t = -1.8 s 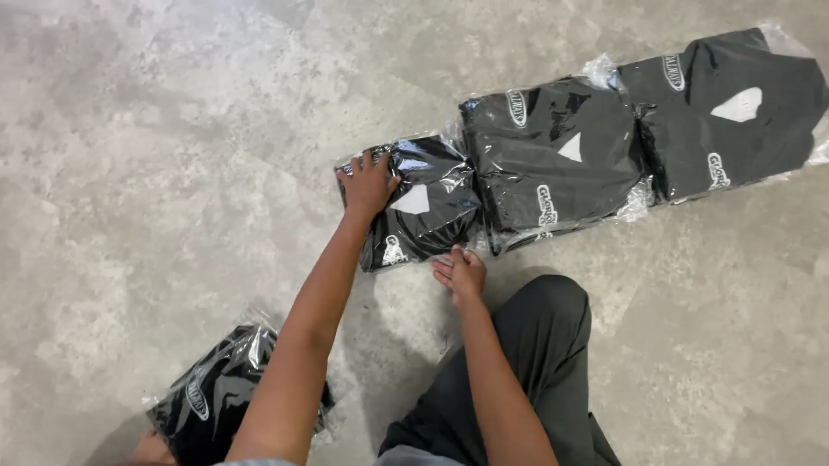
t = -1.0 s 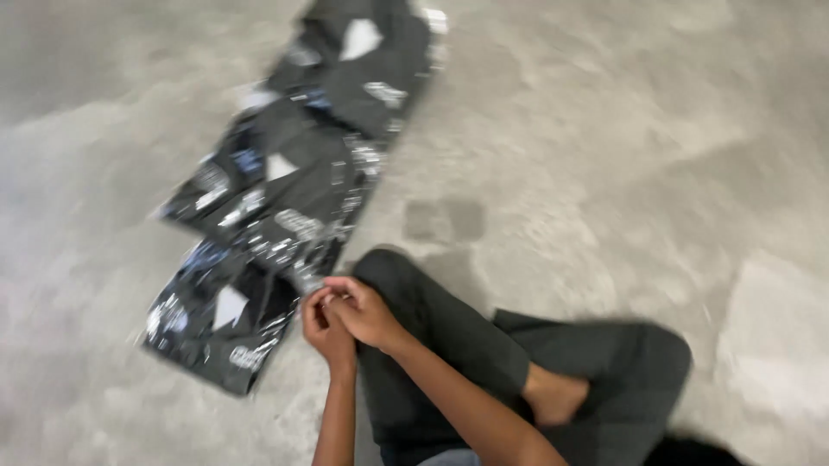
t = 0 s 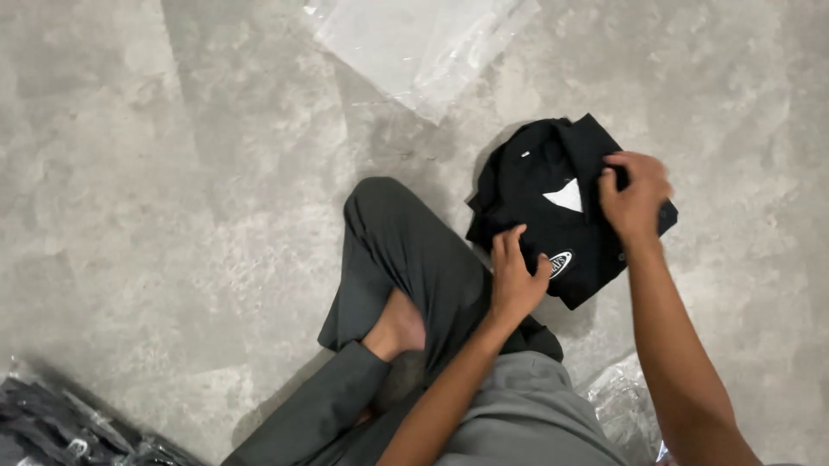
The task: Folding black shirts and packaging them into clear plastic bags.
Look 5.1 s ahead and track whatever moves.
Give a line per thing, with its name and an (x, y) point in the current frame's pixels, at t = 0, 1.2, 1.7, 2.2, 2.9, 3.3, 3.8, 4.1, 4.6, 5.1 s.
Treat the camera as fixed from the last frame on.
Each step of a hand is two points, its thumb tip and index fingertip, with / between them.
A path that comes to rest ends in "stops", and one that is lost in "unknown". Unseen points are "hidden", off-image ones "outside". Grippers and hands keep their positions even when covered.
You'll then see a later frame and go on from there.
folded black shirt: (580, 214) (464, 233) (191, 286) (188, 278) (197, 294) stops
clear plastic bag: (466, 52) (466, 52) (466, 52) (466, 52) (466, 52) (370, 37) (398, 41) (381, 25) (82, 92) outside
left hand: (545, 259)/(527, 225) (425, 277)/(394, 242) (208, 328)/(169, 312) (205, 322)/(169, 323) (339, 173)/(336, 156) (386, 155)/(370, 118) (404, 183)/(407, 164) (344, 153)/(343, 136) (243, 288)/(235, 277) (271, 292)/(223, 277)
right hand: (608, 170)/(606, 161) (525, 210)/(524, 191) (262, 219)/(256, 187) (240, 227)/(241, 202) (426, 94)/(448, 77) (426, 107)/(476, 86) (445, 97)/(483, 93) (443, 79)/(463, 79) (319, 120)/(324, 105) (204, 264)/(200, 242)

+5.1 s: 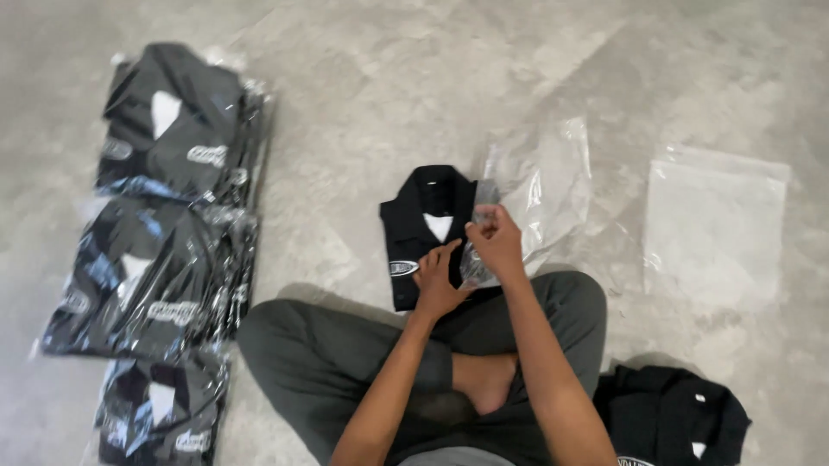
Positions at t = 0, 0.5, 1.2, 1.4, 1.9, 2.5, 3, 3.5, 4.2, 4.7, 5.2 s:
clear plastic bag: (534, 194) (432, 212) (438, 208) (435, 208) (436, 213) (423, 204) (414, 207) (415, 216) (439, 243) (452, 224) (482, 218)
left hand: (475, 284)/(460, 242) (412, 272)/(394, 251) (411, 263)/(409, 256) (409, 267)/(408, 256) (408, 269)/(396, 253) (371, 258)/(358, 247) (402, 255)/(389, 238) (457, 283)/(445, 251) (430, 277)/(440, 262) (421, 193)/(420, 172) (440, 249)/(415, 217)
right hand: (468, 225)/(477, 211) (478, 230)/(478, 216) (459, 266)/(460, 267) (459, 263)/(461, 263) (477, 254)/(481, 247) (508, 239)/(517, 232) (482, 251)/(487, 238) (474, 254)/(476, 242) (461, 256)/(480, 237) (465, 251)/(466, 252) (493, 245)/(512, 228)

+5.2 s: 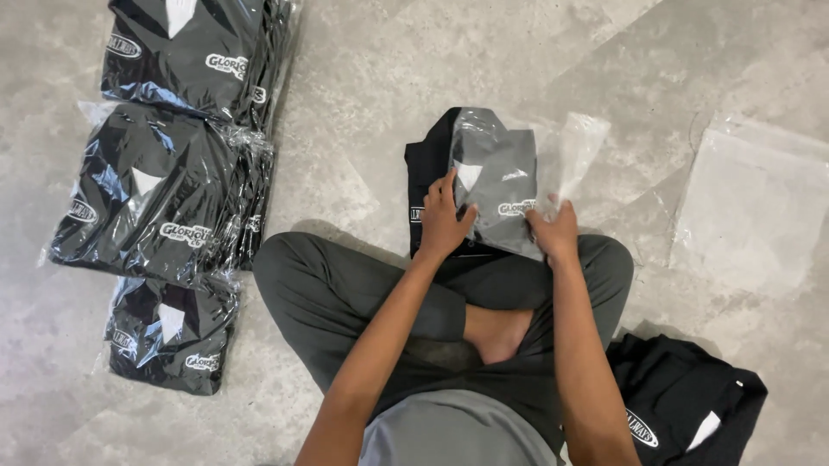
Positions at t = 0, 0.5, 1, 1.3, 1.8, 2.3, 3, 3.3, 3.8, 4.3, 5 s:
folded black shirt: (470, 185) (469, 190) (494, 184) (556, 146) (564, 130) stops
clear plastic bag: (521, 181) (440, 163) (426, 161) (419, 152) (414, 153) (413, 150) (409, 151) (405, 152) (398, 163) (397, 162) (390, 175)
left hand: (474, 207)/(453, 169) (397, 201)/(359, 174) (386, 200)/(347, 175) (384, 199)/(345, 175) (382, 201)/(344, 180) (391, 191)/(349, 162) (451, 198)/(447, 171) (451, 196)/(446, 170) (442, 181)/(439, 151) (450, 171)/(444, 141) (437, 156)/(435, 127)
right hand: (528, 212)/(551, 197) (523, 190)/(540, 183) (525, 190)/(544, 174) (573, 167)/(593, 165) (541, 185)/(523, 210) (470, 220)/(475, 215) (499, 208)/(497, 208) (493, 195)/(497, 187) (464, 185)/(466, 185) (502, 164)/(501, 160) (478, 140)/(478, 143)

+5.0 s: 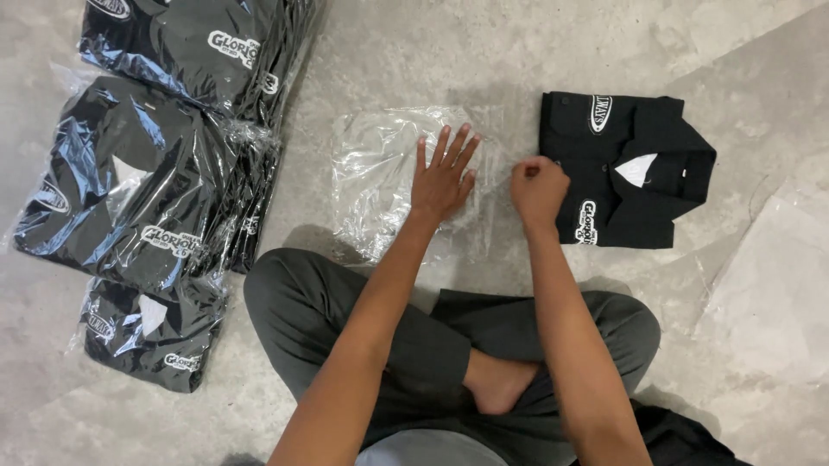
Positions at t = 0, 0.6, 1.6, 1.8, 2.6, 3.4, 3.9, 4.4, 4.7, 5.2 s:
folded black shirt: (622, 171) (622, 171) (622, 171) (622, 171) (611, 195) (636, 142) (625, 171) (623, 172) (622, 184) (602, 187)
clear plastic bag: (414, 184) (419, 191) (417, 177) (416, 177) (420, 175) (421, 176) (423, 176) (421, 172) (419, 165) (431, 143)
left hand: (472, 173)/(476, 138) (473, 162)/(480, 124) (494, 216)/(492, 180) (486, 216)/(486, 182) (487, 213)/(488, 181) (485, 214)/(487, 180) (485, 216)/(487, 182) (486, 216)/(485, 181) (473, 219)/(482, 202) (486, 213)/(494, 191)
right hand: (524, 167)/(522, 169) (499, 146)/(502, 140) (650, 197)/(663, 184) (632, 162)/(646, 137) (616, 170)/(620, 149) (622, 182)/(624, 171) (606, 192)/(611, 161) (606, 190)/(650, 126) (609, 196)/(662, 141) (595, 185)/(641, 141)

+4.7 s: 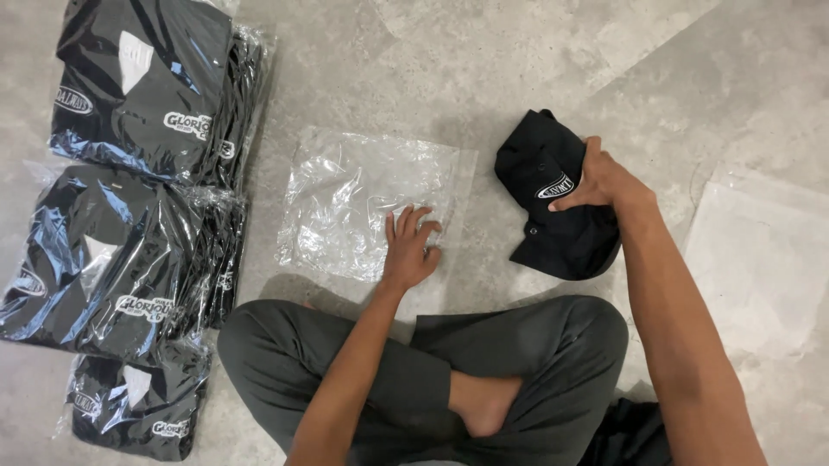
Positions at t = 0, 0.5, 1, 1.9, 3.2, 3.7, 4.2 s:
folded black shirt: (560, 194) (540, 199) (504, 218) (510, 224) (463, 250) (450, 240) (446, 228)
clear plastic bag: (373, 207) (382, 186) (372, 189) (376, 187) (377, 150) (374, 154) (387, 134)
left hand: (433, 249)/(438, 231) (444, 241)/(448, 220) (477, 247)/(454, 226) (436, 226)/(436, 208) (412, 201)/(412, 195) (440, 226)/(439, 221) (417, 234)/(366, 214)
right hand: (550, 207)/(586, 151) (533, 199)/(564, 154) (490, 224)/(521, 187) (497, 243)/(542, 179) (465, 262)/(460, 195) (449, 250)/(453, 189) (449, 242)/(460, 179)

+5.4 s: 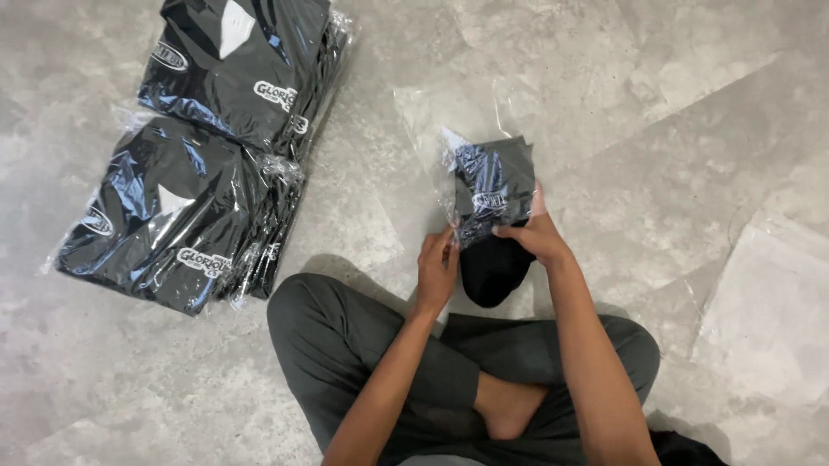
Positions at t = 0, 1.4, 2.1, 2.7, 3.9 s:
folded black shirt: (494, 217) (421, 150) (431, 137) stops
clear plastic bag: (471, 158) (436, 154) (434, 148) (430, 153) (447, 151)
left hand: (454, 245)/(455, 221) (447, 250)/(435, 230) (441, 250)/(433, 234) (427, 250)/(415, 240) (427, 255)/(429, 252)
right hand: (489, 231)/(521, 173) (401, 140)/(420, 103) (398, 185)/(415, 124) (500, 203)/(500, 176) (553, 194)/(552, 200)

